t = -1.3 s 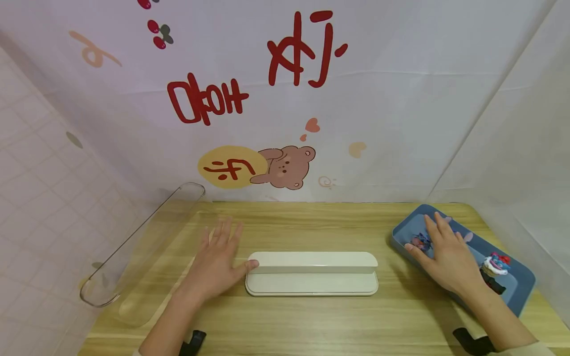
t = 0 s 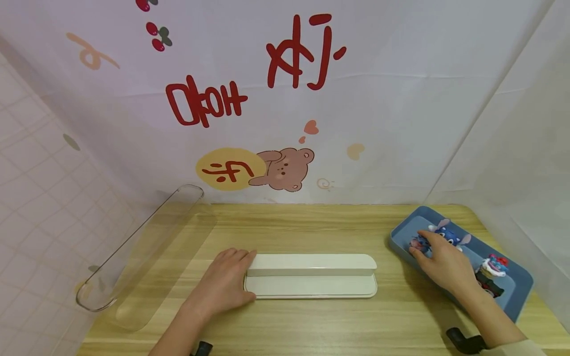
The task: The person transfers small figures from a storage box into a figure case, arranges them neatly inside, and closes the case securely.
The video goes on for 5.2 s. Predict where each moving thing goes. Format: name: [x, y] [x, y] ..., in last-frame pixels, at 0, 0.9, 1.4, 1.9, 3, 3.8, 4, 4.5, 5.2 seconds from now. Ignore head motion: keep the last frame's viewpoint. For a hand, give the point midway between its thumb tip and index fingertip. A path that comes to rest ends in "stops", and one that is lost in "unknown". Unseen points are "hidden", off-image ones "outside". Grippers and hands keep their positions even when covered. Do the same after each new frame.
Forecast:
small blue and pink Stitch figure: [418, 244] [422, 243] [426, 238] [423, 234] [392, 237] [365, 239] [357, 239] [341, 241] [317, 247]
right hand: [416, 243] [419, 243] [422, 237] [418, 231] [391, 237] [366, 240] [358, 241] [341, 243] [315, 249]

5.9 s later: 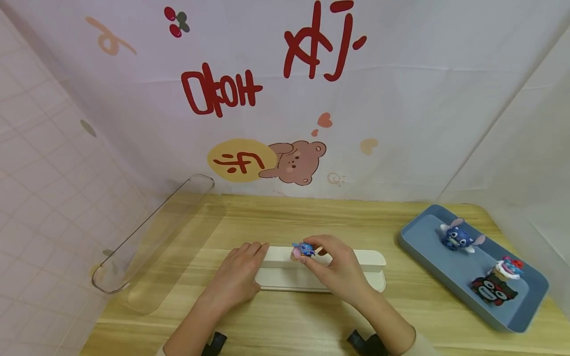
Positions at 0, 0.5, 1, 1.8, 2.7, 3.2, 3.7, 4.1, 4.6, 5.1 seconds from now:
small blue and pink Stitch figure: [303, 250] [288, 259] [280, 265] [277, 267] [273, 267] stops
right hand: [300, 255] [284, 263] [276, 270] [273, 271] [269, 269] [269, 270] [269, 270] [270, 269] [288, 259] [315, 247]

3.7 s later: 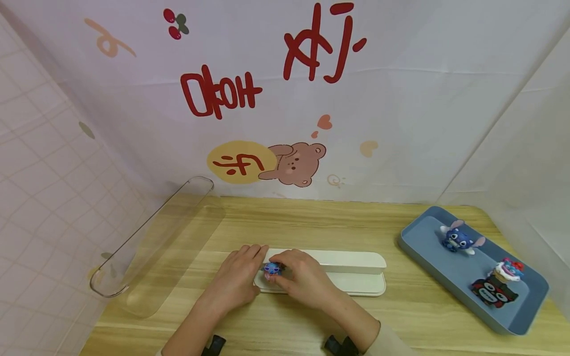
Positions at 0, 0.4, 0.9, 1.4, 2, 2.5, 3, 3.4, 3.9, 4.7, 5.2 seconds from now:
right hand: [269, 272] [270, 271] [288, 261] [316, 249] [365, 241] [416, 246] [467, 256] [487, 269] [492, 280] stops

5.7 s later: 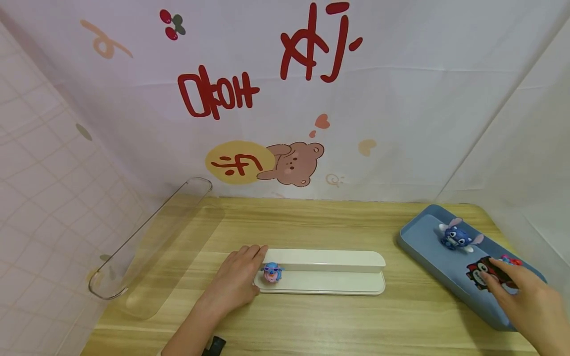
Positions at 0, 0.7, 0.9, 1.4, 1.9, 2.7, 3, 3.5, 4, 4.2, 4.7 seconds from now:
black bear figure: [489, 274] [474, 262] [467, 258] [446, 249] [424, 245] [389, 242] [375, 242] [351, 248] [333, 255] [327, 258] [317, 263]
right hand: [491, 268] [477, 263] [471, 259] [452, 250] [427, 246] [392, 246] [377, 245] [351, 251] [332, 258] [326, 260] [315, 266]

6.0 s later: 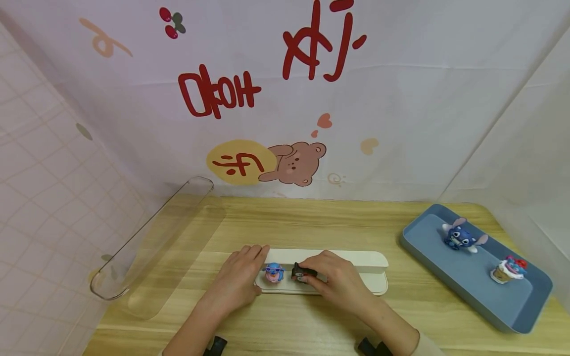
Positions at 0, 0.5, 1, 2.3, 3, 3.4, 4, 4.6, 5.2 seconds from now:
right hand: [301, 276] [300, 278] [300, 278] [309, 269] [361, 247] [398, 235] [427, 223] [462, 216] [463, 226]

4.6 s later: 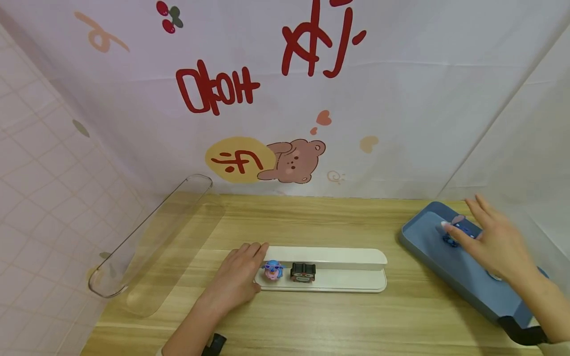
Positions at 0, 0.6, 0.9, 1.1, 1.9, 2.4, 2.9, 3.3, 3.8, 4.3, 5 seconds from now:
larger dark blue Stitch figure with long ears: [457, 232] [457, 232] [461, 230] [463, 230] [456, 230] [454, 227] [468, 223] [474, 222] [473, 221] [465, 222] [441, 231]
right hand: [461, 214] [462, 224] [462, 227] [464, 227] [454, 230] [455, 229] [468, 224] [475, 223] [475, 223] [466, 222] [447, 231]

